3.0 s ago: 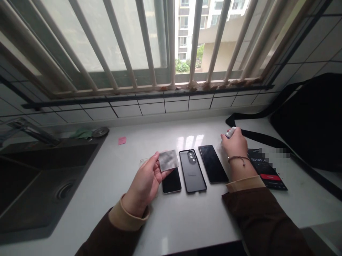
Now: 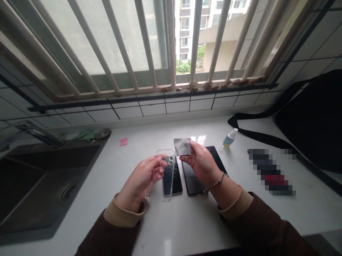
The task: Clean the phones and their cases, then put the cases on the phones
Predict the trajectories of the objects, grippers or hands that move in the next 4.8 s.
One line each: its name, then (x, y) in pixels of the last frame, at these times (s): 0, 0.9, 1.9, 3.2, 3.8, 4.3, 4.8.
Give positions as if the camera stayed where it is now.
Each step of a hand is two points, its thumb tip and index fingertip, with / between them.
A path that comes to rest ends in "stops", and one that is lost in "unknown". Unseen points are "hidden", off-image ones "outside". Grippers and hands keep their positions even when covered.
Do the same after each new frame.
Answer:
grey cleaning cloth: (182, 146) (179, 151) (163, 191) (164, 197) (164, 199) (167, 185) (173, 165)
clear phone case: (161, 176) (155, 157) (158, 167) (158, 169) (160, 170) (169, 173) (177, 188)
left hand: (164, 158)/(168, 156) (138, 146)/(148, 136) (148, 148)/(163, 145) (148, 150)/(162, 147) (148, 151)/(164, 149) (158, 152)/(171, 150) (170, 162)/(183, 159)
right hand: (188, 140)/(190, 145) (182, 143)/(179, 147) (165, 186)/(162, 186) (158, 192)/(168, 188) (159, 197)/(169, 191) (164, 176)/(169, 177) (173, 160)/(176, 163)

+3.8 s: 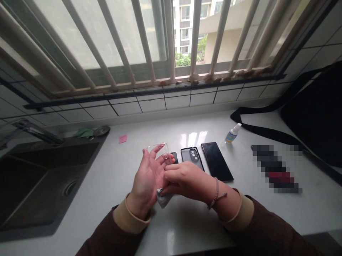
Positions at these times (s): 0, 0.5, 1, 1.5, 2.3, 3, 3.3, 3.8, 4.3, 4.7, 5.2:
grey cleaning cloth: (163, 197) (166, 183) (172, 162) (173, 162) (170, 165) (163, 184) (161, 186) (165, 175) (166, 172) (166, 182) (169, 170)
clear phone case: (159, 168) (168, 171) (176, 186) (173, 181) (168, 171) (154, 162) (156, 165) (166, 169) (168, 174) (165, 169) (170, 177)
left hand: (146, 148)/(163, 145) (156, 149)/(171, 147) (169, 160)/(183, 156) (166, 156)/(179, 148) (157, 155)/(169, 145) (138, 148)/(156, 141) (142, 146)/(160, 143) (155, 148)/(170, 146) (158, 150)/(171, 149) (155, 149)/(169, 147) (165, 154)/(177, 155)
right hand: (158, 196)/(168, 189) (163, 173)/(169, 175) (173, 158)/(176, 160) (175, 154)/(181, 159) (173, 158)/(178, 162) (165, 184)/(171, 181) (161, 185)/(169, 183) (165, 169)/(170, 169) (168, 166)/(172, 167) (164, 176)/(169, 177) (170, 163)/(174, 164)

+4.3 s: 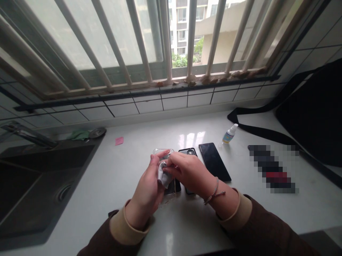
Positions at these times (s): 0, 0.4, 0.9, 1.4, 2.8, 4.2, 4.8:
grey cleaning cloth: (164, 174) (163, 185) (166, 172) (168, 166) (165, 167) (160, 172) (162, 169)
left hand: (155, 152)/(169, 151) (152, 151)/(166, 149) (162, 156)/(174, 157) (161, 155)/(173, 155) (161, 154)/(173, 154) (155, 153)/(165, 155) (157, 153)/(168, 154)
right hand: (165, 169)/(170, 170) (161, 179)/(166, 180) (167, 165)/(171, 167) (170, 161)/(174, 163) (167, 172)/(169, 177) (166, 180)/(161, 178) (166, 177)/(173, 176)

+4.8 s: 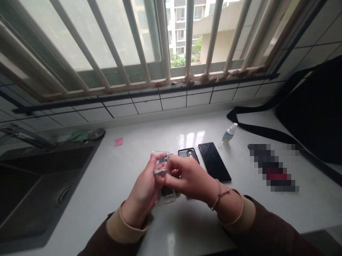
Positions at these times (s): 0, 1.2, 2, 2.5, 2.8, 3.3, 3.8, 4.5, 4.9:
grey cleaning cloth: (161, 170) (158, 173) (161, 191) (163, 163) (161, 173) (160, 200) (162, 192) (163, 175) (162, 164)
clear phone case: (164, 178) (163, 179) (162, 177) (164, 181) (164, 181) (164, 175) (155, 171) (152, 171) (156, 173)
left hand: (156, 154)/(167, 154) (152, 154)/(165, 154) (157, 152)/(169, 156) (160, 154)/(174, 158) (157, 154)/(169, 157) (158, 153)/(169, 158) (144, 153)/(158, 153) (139, 152)/(154, 152) (142, 154)/(156, 153)
right hand: (166, 178)/(172, 176) (164, 185)/(170, 185) (163, 192)/(172, 189) (166, 169)/(168, 170) (165, 180)/(167, 180) (163, 203)/(171, 199) (168, 197)/(174, 192) (167, 177)/(172, 181) (167, 170)/(169, 173)

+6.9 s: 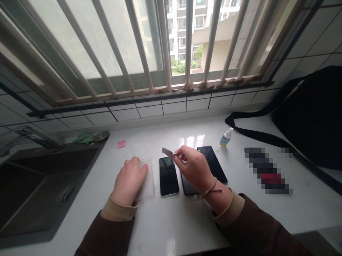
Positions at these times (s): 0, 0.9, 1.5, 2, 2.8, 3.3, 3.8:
grey cleaning cloth: (168, 153) (169, 152) (170, 153) (177, 146) (175, 146) (174, 146) (176, 150)
silver-edged smartphone: (168, 176) (170, 172) (173, 170) (171, 170) (166, 172) (167, 176) (162, 172)
left hand: (144, 164)/(139, 162) (176, 174)/(166, 163) (180, 173)/(171, 162) unknown
right hand: (176, 156)/(178, 159) (176, 156)/(177, 158) (174, 156)/(177, 160) (181, 147)/(184, 150) (180, 148)/(177, 154) (180, 151)/(173, 147) (178, 151)/(174, 155)

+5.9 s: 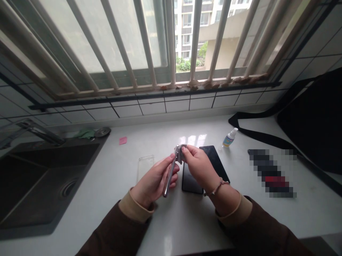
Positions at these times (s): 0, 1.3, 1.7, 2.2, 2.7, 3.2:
left hand: (175, 154)/(177, 163) (180, 159)/(179, 167) stops

